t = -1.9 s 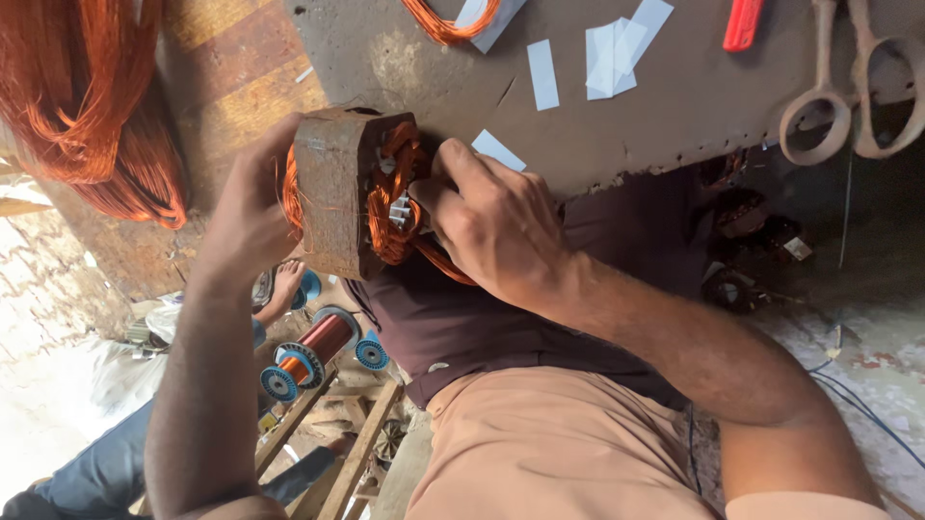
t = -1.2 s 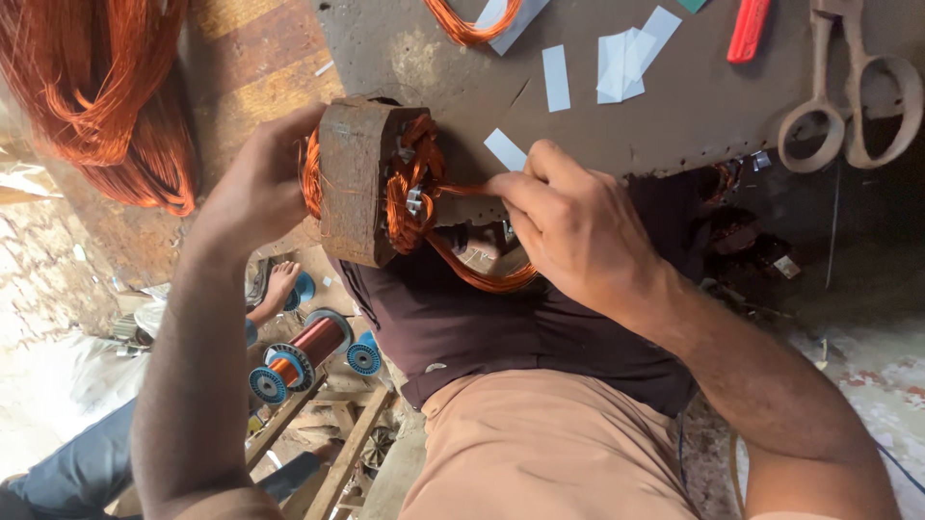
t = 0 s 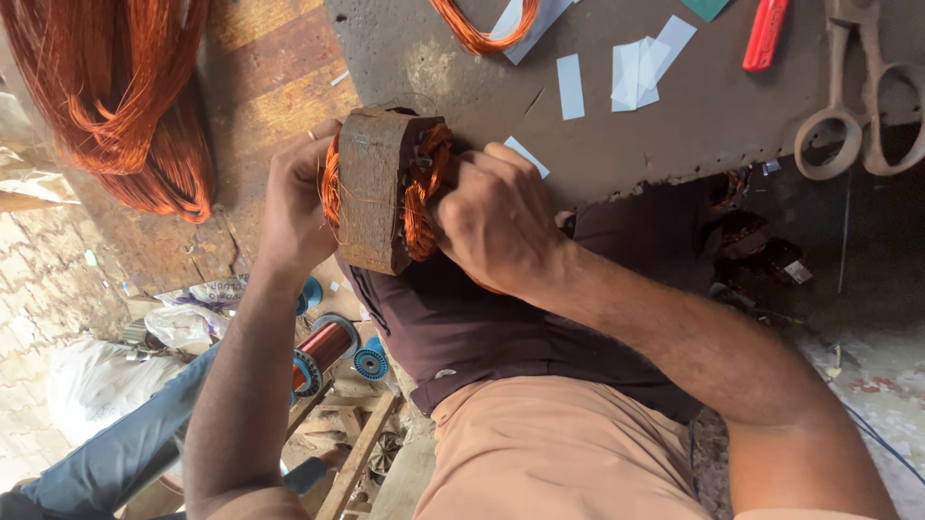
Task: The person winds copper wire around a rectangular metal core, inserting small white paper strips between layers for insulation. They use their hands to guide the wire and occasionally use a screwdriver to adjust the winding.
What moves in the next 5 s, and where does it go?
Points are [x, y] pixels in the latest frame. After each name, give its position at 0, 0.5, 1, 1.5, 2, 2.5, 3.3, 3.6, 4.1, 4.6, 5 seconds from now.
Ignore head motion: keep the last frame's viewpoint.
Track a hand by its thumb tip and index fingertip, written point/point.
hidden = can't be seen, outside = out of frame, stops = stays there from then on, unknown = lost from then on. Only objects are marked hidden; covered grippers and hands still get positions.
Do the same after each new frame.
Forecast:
metal stator core with copper windings: [380, 189] [382, 187] [380, 187] [377, 184] [345, 187] [351, 213] [359, 209] [366, 202] [351, 219] [383, 210] [378, 215]
left hand: [382, 177]/[378, 165] [375, 186]/[382, 147] [381, 181]/[383, 130] [375, 172]/[374, 119] [318, 143]/[325, 114] [366, 182]/[362, 125] [379, 149]/[371, 118] [370, 149]/[360, 122] [360, 148]/[364, 115] [386, 175]/[376, 123] [303, 194]/[261, 129]
right hand: [446, 216]/[475, 230] [461, 197]/[471, 182] [461, 210]/[454, 189] [486, 216]/[496, 208] [387, 241]/[314, 236] [506, 241]/[500, 204] [549, 232]/[529, 217] [590, 262]/[569, 236] [532, 188]/[504, 187] [474, 248]/[461, 244] [477, 254]/[471, 247]

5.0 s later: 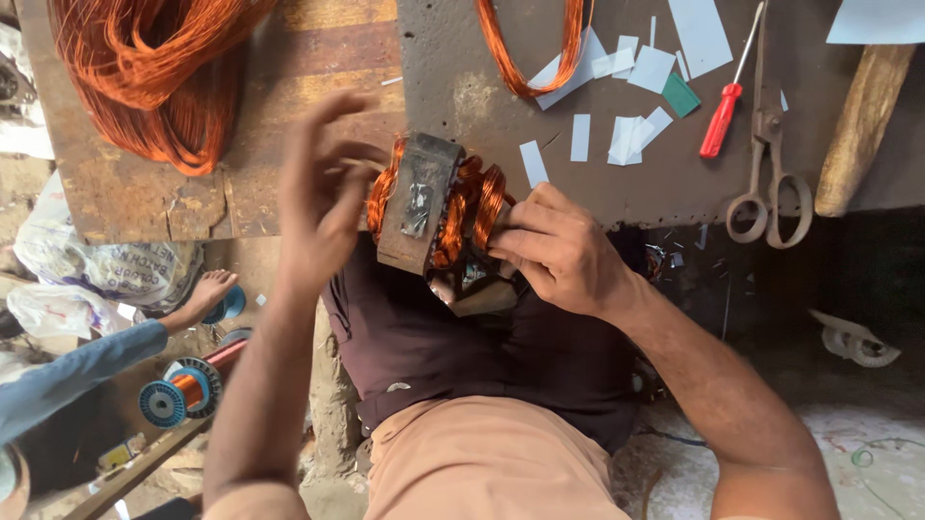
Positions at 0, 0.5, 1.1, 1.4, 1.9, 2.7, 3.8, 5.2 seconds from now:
left hand: [366, 166]/[348, 101] [479, 247]/[484, 206] [347, 154]/[336, 126] [418, 185]/[422, 131] [383, 196]/[412, 173] [434, 207]/[439, 194] [419, 200]/[432, 173] [406, 205]/[417, 167]
right hand: [500, 254]/[500, 245] [508, 257]/[490, 249] [485, 234]/[476, 224] [489, 225]/[474, 219] [492, 230]/[479, 215] [490, 220]/[482, 196] [474, 217]/[483, 204] [467, 211]/[476, 198]

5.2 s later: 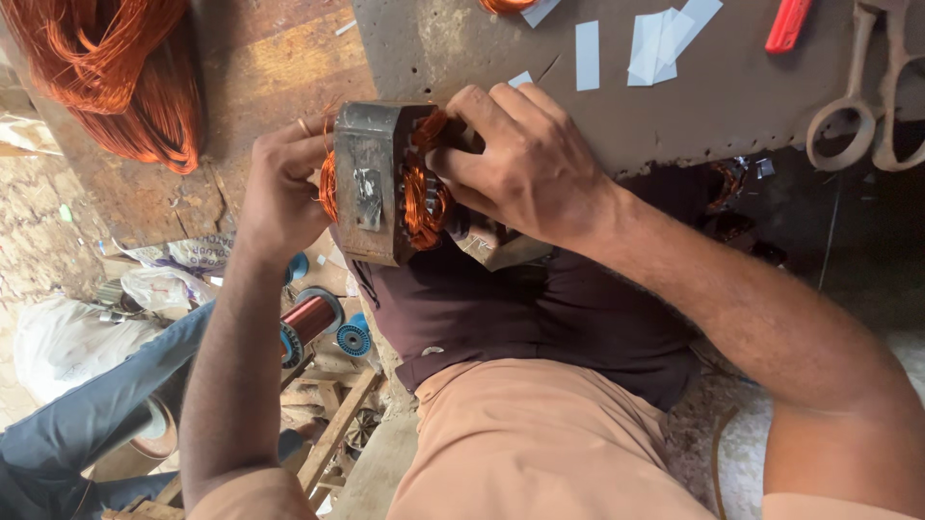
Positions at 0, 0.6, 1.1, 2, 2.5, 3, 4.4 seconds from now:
small white paper strip: [642, 51] [642, 51] [642, 51] [578, 145] [536, 271] [514, 318] hidden
left hand: [375, 175]/[376, 131] [382, 189]/[392, 97] [402, 193]/[403, 87] [338, 188]/[317, 124] [502, 283]/[506, 254] [494, 321]/[488, 310] [396, 158]/[388, 97]
right hand: [435, 177]/[444, 160] [458, 170]/[465, 169] [476, 205]/[471, 196] [572, 200]/[578, 160] [539, 286]/[537, 264] [518, 325]/[518, 311] [465, 185]/[455, 172]

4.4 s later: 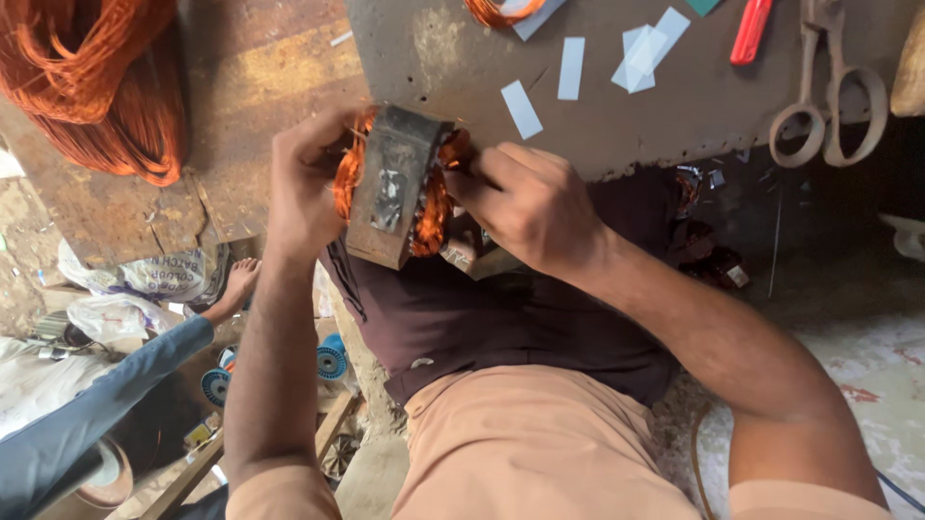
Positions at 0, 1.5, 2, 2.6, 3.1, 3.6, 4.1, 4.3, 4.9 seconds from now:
left hand: [393, 168]/[386, 110] [379, 163]/[381, 137] [376, 159]/[379, 130] [413, 187]/[415, 104] [369, 152]/[289, 87] [381, 169]/[390, 147] [379, 167]/[393, 143] [381, 157]/[388, 147] [362, 158]/[367, 86]
right hand: [463, 192]/[453, 178] [466, 185]/[447, 175] [471, 187]/[448, 172] [481, 193]/[487, 192] [464, 167]/[476, 134] [449, 157]/[452, 131] [448, 159]/[447, 136] [475, 193]/[464, 177] [441, 167]/[449, 93]

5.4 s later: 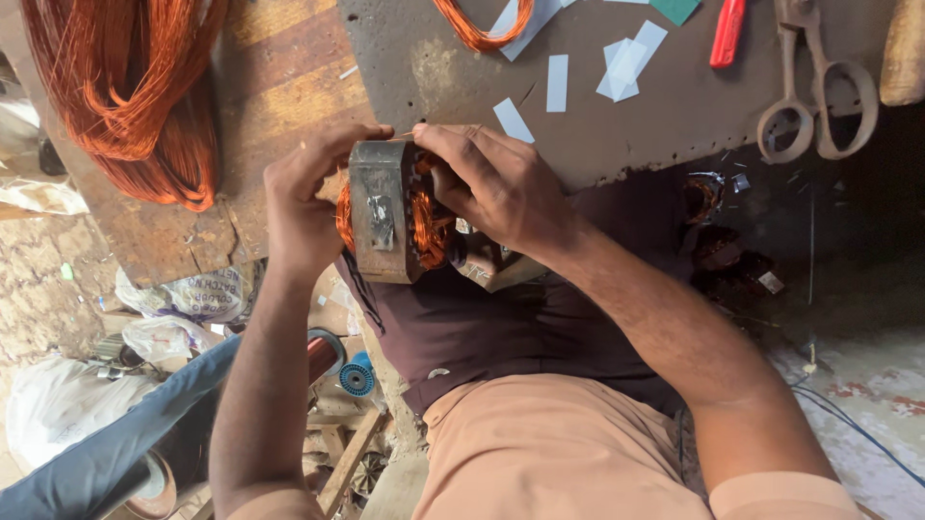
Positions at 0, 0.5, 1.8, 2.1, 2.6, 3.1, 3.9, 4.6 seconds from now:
metal stator core with copper windings: [387, 211] [385, 214] [408, 201] [411, 197] [415, 188] [414, 198] stops
left hand: [391, 180]/[373, 129] [389, 182]/[372, 135] [413, 206]/[406, 115] [415, 189]/[410, 64] [366, 146]/[369, 148] [390, 167]/[396, 192] [401, 166]/[393, 199] [405, 174]/[409, 192]
right hand: [436, 179]/[424, 132] [434, 179]/[421, 133] [441, 220]/[438, 226] [478, 222]/[476, 148] [463, 216]/[491, 168] [460, 215]/[472, 205] [453, 225]/[461, 219] [460, 243]/[462, 220]

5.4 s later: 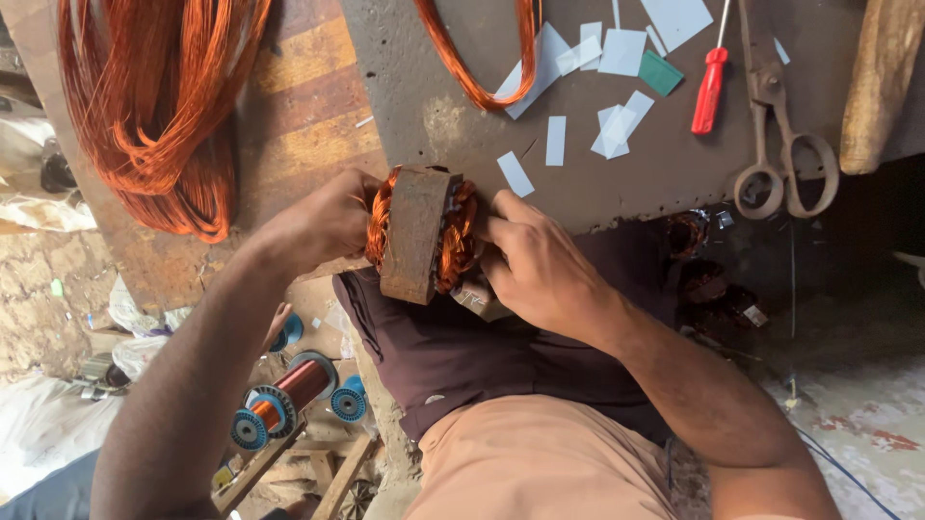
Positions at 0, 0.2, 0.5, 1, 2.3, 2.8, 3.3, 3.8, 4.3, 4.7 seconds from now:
left hand: [412, 228]/[415, 228] [408, 219]/[411, 227] [412, 213]/[420, 206] [417, 225]/[427, 205] [409, 230]/[420, 204] [405, 227]/[415, 208] [405, 220]/[413, 196] [408, 219]/[407, 190] [403, 209]/[417, 187] [418, 212]/[424, 190]
right hand: [494, 255]/[485, 244] [497, 259]/[482, 246] [481, 275]/[464, 259] [494, 262]/[481, 254] [470, 253]/[476, 233] [472, 252]/[479, 234] [470, 245]/[471, 227] [472, 243]/[471, 229] [472, 281]/[468, 272] [478, 270]/[471, 260]

